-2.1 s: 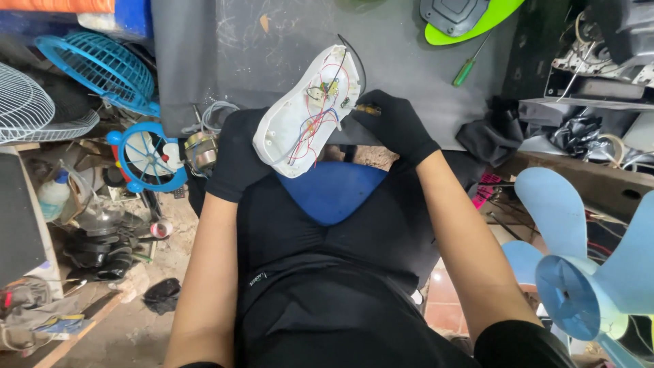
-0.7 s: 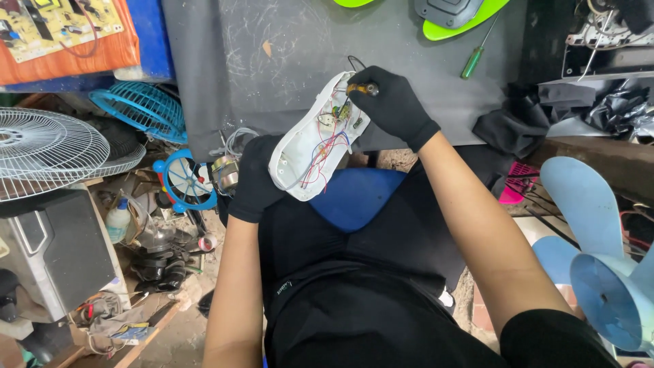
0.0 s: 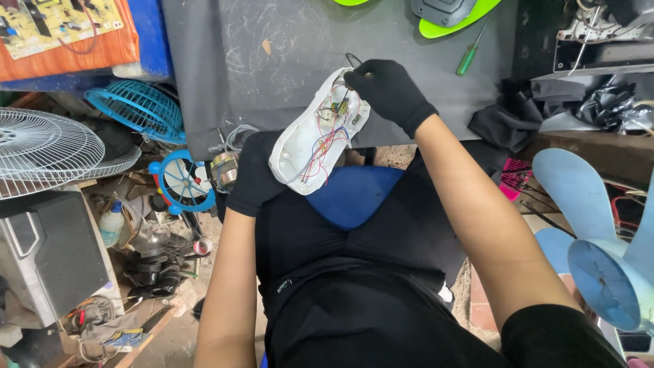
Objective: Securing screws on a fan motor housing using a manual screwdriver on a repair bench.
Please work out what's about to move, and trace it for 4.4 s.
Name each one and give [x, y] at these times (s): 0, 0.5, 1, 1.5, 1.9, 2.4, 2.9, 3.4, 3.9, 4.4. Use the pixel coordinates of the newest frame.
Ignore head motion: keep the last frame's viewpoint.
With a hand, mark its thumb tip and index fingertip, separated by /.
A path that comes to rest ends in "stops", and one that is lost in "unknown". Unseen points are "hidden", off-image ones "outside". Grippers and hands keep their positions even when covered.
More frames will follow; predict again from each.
left hand: [302, 158]/[301, 137] [300, 156]/[299, 133] [240, 132]/[251, 109] [324, 109]/[328, 75] [328, 112]/[339, 80] stops
right hand: [348, 75]/[351, 87] [343, 79]/[348, 77] [348, 75]/[354, 86] [349, 91]/[351, 79] [354, 70]/[359, 62] [349, 71]/[353, 66] [349, 68]/[353, 67] [347, 80]/[351, 68] [345, 83]/[344, 70] [337, 63]/[350, 90]

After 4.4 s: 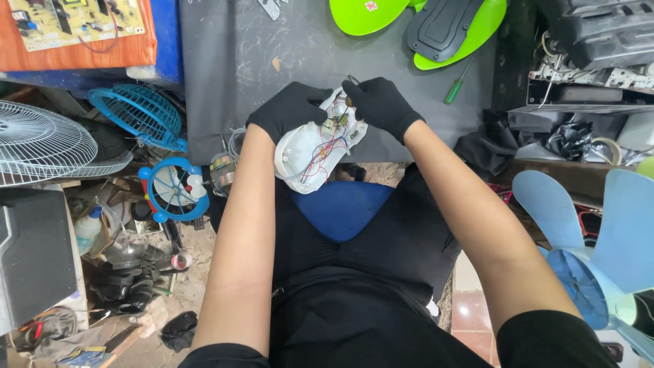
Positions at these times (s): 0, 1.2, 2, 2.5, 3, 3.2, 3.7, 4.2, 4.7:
right hand: [340, 83]/[349, 108] [347, 83]/[353, 90] [355, 69]/[354, 77] [359, 73]/[354, 79] [351, 84]/[355, 83] [357, 83]/[358, 87] [353, 82]/[361, 88] [359, 83]/[359, 95] [348, 103]/[351, 94]

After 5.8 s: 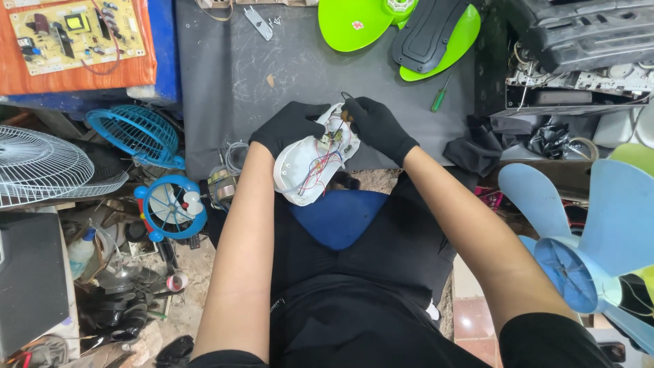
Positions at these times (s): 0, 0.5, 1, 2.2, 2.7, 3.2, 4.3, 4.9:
left hand: [326, 130]/[332, 108] [326, 131]/[333, 107] [327, 128]/[332, 105] [327, 129]/[332, 105] [327, 128]/[331, 105] [326, 127]/[329, 103] [316, 114]/[299, 116] [323, 155]/[311, 129]
right hand: [346, 98]/[346, 107] [341, 119]/[339, 106] [341, 104]/[346, 115] [343, 116]/[341, 109] [341, 109]/[344, 114] [348, 105]/[346, 110] [342, 119]/[345, 111] [342, 115]/[345, 109]

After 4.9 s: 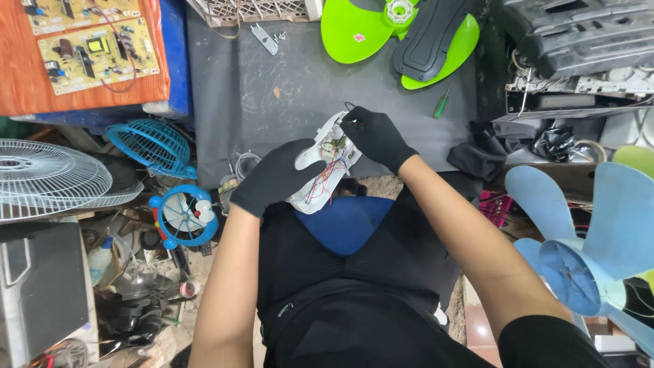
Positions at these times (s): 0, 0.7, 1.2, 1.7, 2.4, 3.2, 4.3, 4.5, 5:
left hand: [326, 163]/[315, 138] [338, 138]/[337, 117] stops
right hand: [345, 123]/[348, 118] [344, 126]/[346, 119] [344, 123]/[345, 122] [342, 130]/[343, 117] [345, 127]/[344, 117] [344, 130]/[343, 117] [344, 117]/[349, 115] [346, 113]/[349, 125] [354, 112]/[353, 118]

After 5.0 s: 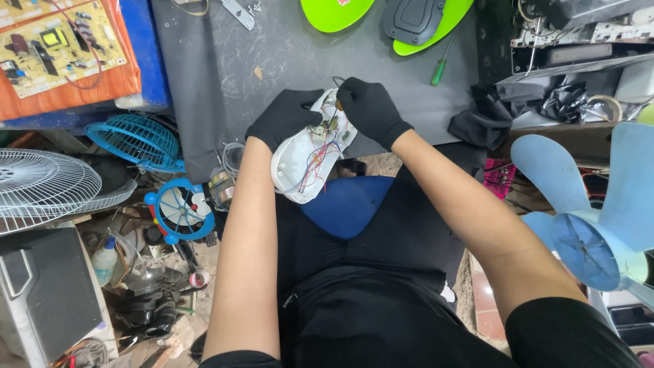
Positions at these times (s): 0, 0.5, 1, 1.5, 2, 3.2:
right hand: [342, 87]/[342, 94] [332, 98]/[337, 99] [339, 96]/[339, 97] [334, 106]/[335, 94] [342, 89]/[343, 90] [335, 115]/[330, 104]

